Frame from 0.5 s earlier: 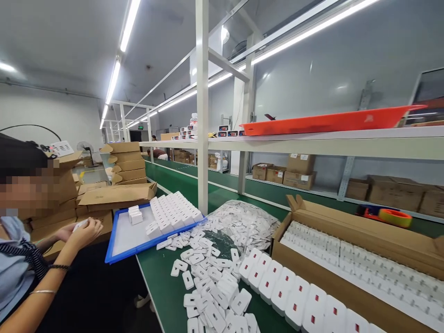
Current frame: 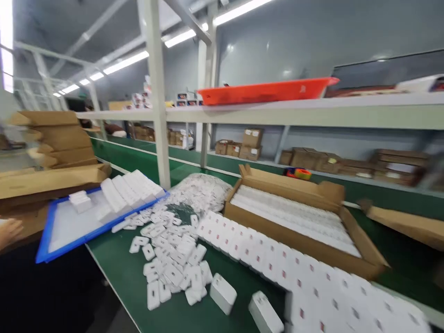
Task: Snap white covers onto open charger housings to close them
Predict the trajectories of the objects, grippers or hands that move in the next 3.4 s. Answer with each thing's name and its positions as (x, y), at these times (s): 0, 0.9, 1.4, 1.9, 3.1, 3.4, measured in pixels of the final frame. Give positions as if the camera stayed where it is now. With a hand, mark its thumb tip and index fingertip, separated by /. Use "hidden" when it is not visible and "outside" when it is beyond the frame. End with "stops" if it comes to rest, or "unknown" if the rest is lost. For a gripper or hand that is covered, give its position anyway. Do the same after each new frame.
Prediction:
white charger housing: (223, 294) (223, 294) (223, 294) (174, 288) outside outside
left hand: (110, 284)/(135, 290) outside (232, 312)/(213, 274) (162, 281)/(174, 272) outside outside

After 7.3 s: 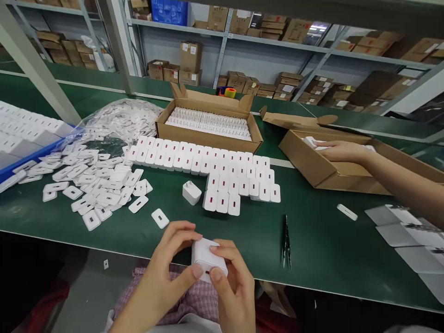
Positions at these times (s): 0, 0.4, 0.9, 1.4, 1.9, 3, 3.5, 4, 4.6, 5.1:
white charger housing: (207, 256) (203, 258) (201, 261) (200, 259) (203, 255) (196, 262) (201, 274) (203, 278) stops
white slotted cover: (210, 272) (203, 266) (201, 267) (200, 261) (202, 263) (197, 263) (201, 272) (212, 262) (211, 257) (210, 258)
left hand: (202, 260)/(203, 240) (200, 257)/(207, 245) (195, 249)/(204, 247) (193, 242)/(202, 251) (197, 263)/(204, 245) (190, 243)/(202, 252) (208, 288)/(207, 279) (214, 290)/(211, 284) (216, 280)/(202, 287) (217, 277)/(196, 286)
right hand: (212, 269)/(209, 256) (213, 258)/(204, 250) (212, 256)/(202, 254) (203, 263)/(198, 251) (208, 268)/(207, 247) (201, 267)/(202, 247) (206, 279)/(201, 273) (223, 268)/(216, 263) (220, 263)/(213, 263) (220, 263)/(213, 270)

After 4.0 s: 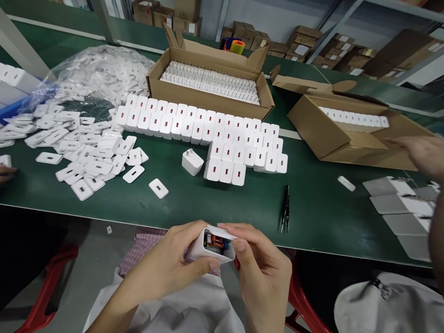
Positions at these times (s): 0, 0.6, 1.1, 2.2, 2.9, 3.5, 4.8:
white charger housing: (210, 246) (210, 245) (210, 246) (210, 237) (210, 242) (205, 230) (191, 237)
white slotted cover: (221, 232) (219, 227) (218, 228) (212, 238) (212, 248) (205, 231) (193, 237)
black tweezers: (285, 208) (285, 208) (285, 208) (285, 208) (285, 208) (285, 208) (266, 261)
left hand: (223, 257)/(217, 251) (225, 249)/(208, 253) (225, 246)/(203, 253) (208, 229)/(220, 232) (209, 246)/(219, 234) (195, 214)/(207, 226) (181, 214)/(203, 228)
right hand: (233, 238)/(226, 233) (229, 232)/(222, 232) (229, 233)/(221, 239) (222, 248)/(217, 228) (216, 237)/(207, 233) (209, 224)/(198, 224) (249, 257)/(269, 258)

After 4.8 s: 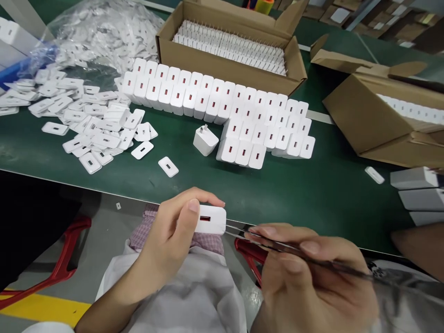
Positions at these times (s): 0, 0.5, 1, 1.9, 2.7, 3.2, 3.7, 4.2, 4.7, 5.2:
white charger housing: (210, 219) (213, 223) (238, 280) (207, 211) (214, 223) (221, 252) (214, 245) (213, 242) (211, 239) (209, 241)
white slotted cover: (210, 219) (214, 222) (271, 136) (271, 136) (279, 238) (265, 242) (247, 254) (245, 249) (241, 236) (227, 238)
black tweezers: (305, 253) (331, 249) (357, 245) (332, 196) (328, 208) stops
left hand: (200, 194)/(222, 211) (203, 203)/(222, 220) (243, 258)/(254, 282) (212, 193)/(221, 205) (223, 227)/(227, 217) (238, 278)/(231, 246) (231, 274)/(222, 242) (233, 266)/(216, 239) (227, 259)/(213, 233) (228, 260)/(215, 233)

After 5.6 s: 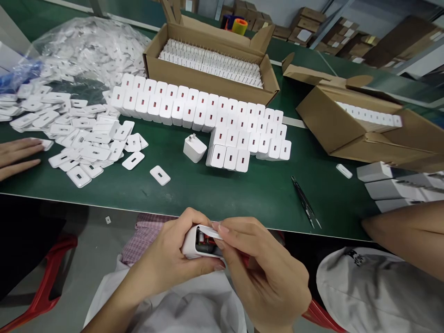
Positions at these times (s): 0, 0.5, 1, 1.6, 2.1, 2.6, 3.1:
white charger housing: (202, 242) (199, 239) (191, 235) (195, 244) (209, 234) (213, 231) (206, 224)
white slotted cover: (210, 232) (208, 229) (199, 231) (201, 248) (211, 244) (213, 245) (206, 227)
left hand: (226, 256)/(209, 229) (220, 257)/(205, 234) (213, 247)/(201, 230) (197, 248)/(202, 235) (207, 234)/(208, 215) (209, 234)/(197, 225) (202, 211)/(192, 206)
right hand: (223, 235)/(218, 238) (217, 233)/(211, 237) (212, 242)/(198, 237) (219, 243)/(207, 219) (221, 237)/(211, 222) (227, 239)/(214, 228) (212, 239)/(216, 220)

